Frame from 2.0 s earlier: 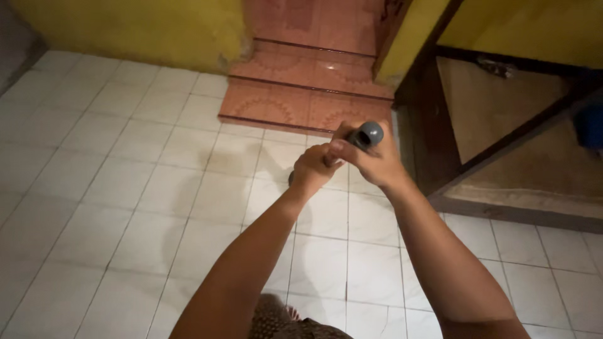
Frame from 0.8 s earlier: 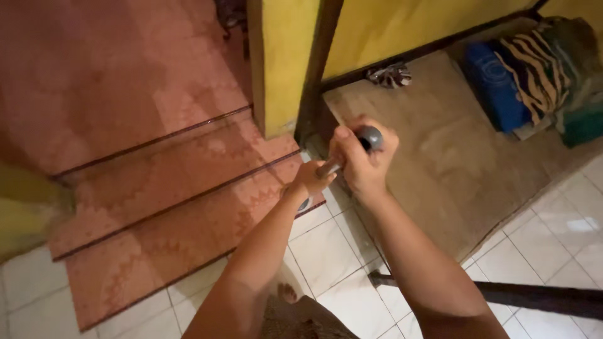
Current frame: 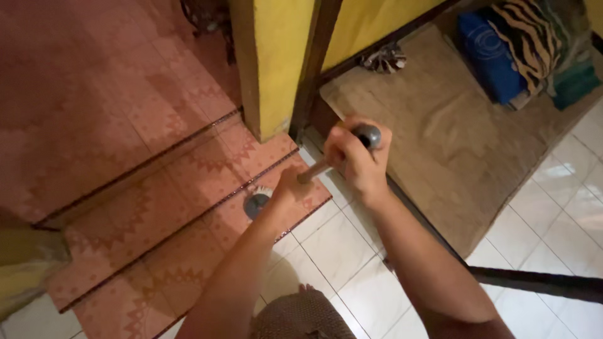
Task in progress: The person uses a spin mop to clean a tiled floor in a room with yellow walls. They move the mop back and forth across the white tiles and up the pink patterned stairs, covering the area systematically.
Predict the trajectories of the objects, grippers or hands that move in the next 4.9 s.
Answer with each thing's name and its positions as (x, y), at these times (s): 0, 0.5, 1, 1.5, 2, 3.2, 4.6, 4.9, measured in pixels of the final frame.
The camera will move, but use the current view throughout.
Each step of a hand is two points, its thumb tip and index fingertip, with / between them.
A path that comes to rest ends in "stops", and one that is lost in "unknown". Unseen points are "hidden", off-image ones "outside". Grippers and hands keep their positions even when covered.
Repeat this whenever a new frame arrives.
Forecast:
spin mop with round gray head: (307, 175) (310, 176) (314, 185) (314, 193) (329, 192) (332, 192) (150, 263) (234, 207)
left hand: (309, 185)/(308, 188) (326, 174)/(331, 178) (324, 188)/(328, 188) (317, 195)/(319, 193) (335, 195)/(337, 191) (341, 191)/(332, 194) (166, 247)/(165, 243) (249, 196)/(248, 192)
right hand: (338, 132)/(342, 146) (303, 176)/(307, 176) (318, 177)/(318, 180) (325, 180)/(324, 183) (336, 197)/(338, 201) (349, 211)/(354, 211) (134, 272)/(135, 280) (219, 208)/(226, 216)

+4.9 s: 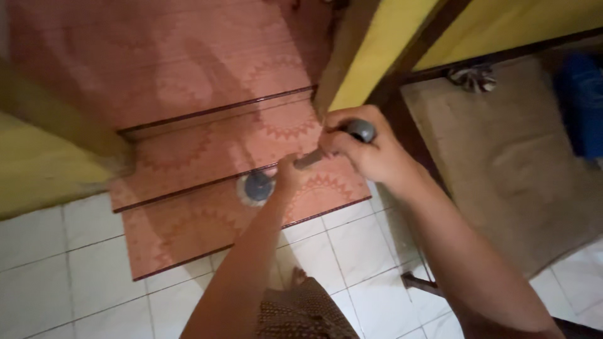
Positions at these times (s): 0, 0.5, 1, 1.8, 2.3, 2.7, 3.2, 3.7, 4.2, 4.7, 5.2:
spin mop with round gray head: (303, 162) (382, 168) (284, 177) (363, 177) (311, 187) (250, 157) outside outside outside outside outside
left hand: (305, 165)/(305, 161) (388, 171)/(387, 169) (277, 189)/(273, 187) (364, 181)/(366, 180) (316, 191)/(317, 186) (265, 163)/(261, 163) (261, 28)/(255, 35) outside outside outside/(233, 4) (252, 28)/(248, 29)
right hand: (329, 140)/(330, 150) (401, 165)/(398, 159) (327, 150)/(329, 156) (386, 155)/(382, 152) (328, 176)/(327, 177) (250, 130)/(253, 133) outside outside outside outside outside

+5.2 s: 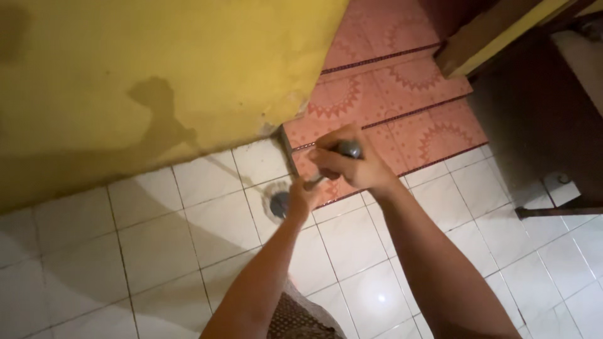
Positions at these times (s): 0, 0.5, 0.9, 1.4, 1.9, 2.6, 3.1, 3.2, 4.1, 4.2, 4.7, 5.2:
spin mop with round gray head: (313, 182) (283, 195) (215, 171) (1, 170) outside (22, 149) outside outside (105, 128) (160, 130) (206, 156) outside
left hand: (319, 185)/(314, 184) (295, 188)/(294, 186) (234, 163)/(234, 167) (53, 170)/(58, 174) outside (104, 155)/(105, 158) outside/(3, 192) outside (162, 145)/(165, 145) (210, 142)/(213, 142) (237, 166)/(240, 167) (47, 256)/(50, 260)
right hand: (316, 157)/(329, 172) (279, 207)/(301, 221) (184, 173)/(191, 180) outside outside outside outside outside outside (56, 84)/(80, 102) (164, 123)/(168, 134) outside

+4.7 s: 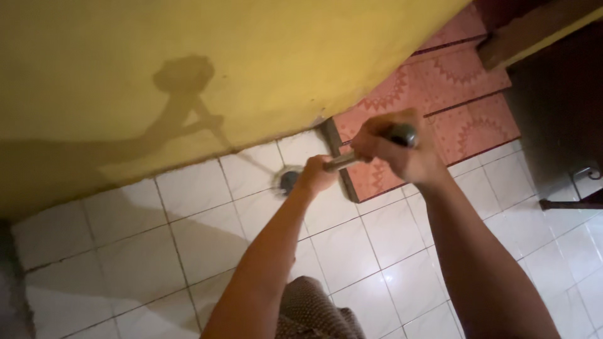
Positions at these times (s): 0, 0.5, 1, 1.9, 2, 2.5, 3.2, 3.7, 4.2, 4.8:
spin mop with round gray head: (335, 164) (124, 280) outside (376, 241) (381, 249) (228, 323) outside outside outside outside
left hand: (335, 168)/(335, 169) (149, 258)/(148, 262) (80, 305)/(63, 305) (389, 232)/(381, 224) (383, 231)/(378, 228) (238, 292)/(235, 293) outside outside outside outside
right hand: (364, 144)/(363, 154) (90, 307)/(102, 307) outside (404, 286)/(420, 291) (416, 293)/(425, 297) outside outside outside outside outside

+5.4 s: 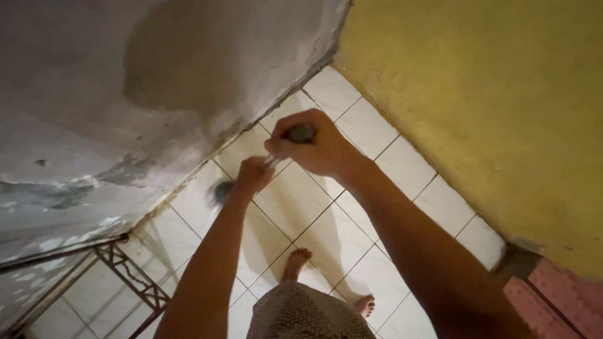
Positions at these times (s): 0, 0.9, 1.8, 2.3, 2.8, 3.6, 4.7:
spin mop with round gray head: (269, 162) (254, 203) (314, 193) (342, 227) (427, 237) (374, 296) outside
left hand: (272, 164)/(266, 167) (252, 206)/(251, 204) (307, 205)/(296, 206) (327, 222)/(316, 223) (409, 222)/(405, 211) (352, 275)/(341, 274) (330, 324)/(324, 317)
right hand: (273, 149)/(276, 151) (274, 192)/(271, 191) (334, 169)/(334, 172) (388, 233)/(383, 233) (468, 285)/(465, 283) outside/(423, 336) outside

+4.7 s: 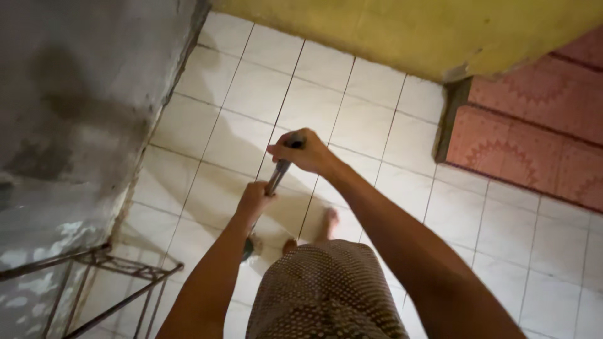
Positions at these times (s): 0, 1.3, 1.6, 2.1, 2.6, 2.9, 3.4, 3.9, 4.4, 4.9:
spin mop with round gray head: (272, 186) (346, 175) (336, 189) (470, 169) (525, 189) (458, 166) (429, 161) (529, 197) (426, 168) (388, 180)
left hand: (279, 198)/(272, 197) (337, 181)/(331, 185) (324, 191)/(319, 196) (451, 173)/(447, 174) (508, 198)/(496, 198) (434, 169)/(428, 172) (401, 160)/(401, 165) (527, 208)/(516, 196) (409, 169)/(400, 171) (374, 179)/(369, 183)
right hand: (270, 149)/(275, 157) (382, 159)/(377, 161) (376, 182)/(373, 184) (526, 189)/(525, 192) (584, 187)/(581, 189) (516, 174)/(514, 177) (488, 168)/(482, 170) (573, 197)/(575, 207) (480, 173)/(475, 176) (443, 183)/(438, 184)

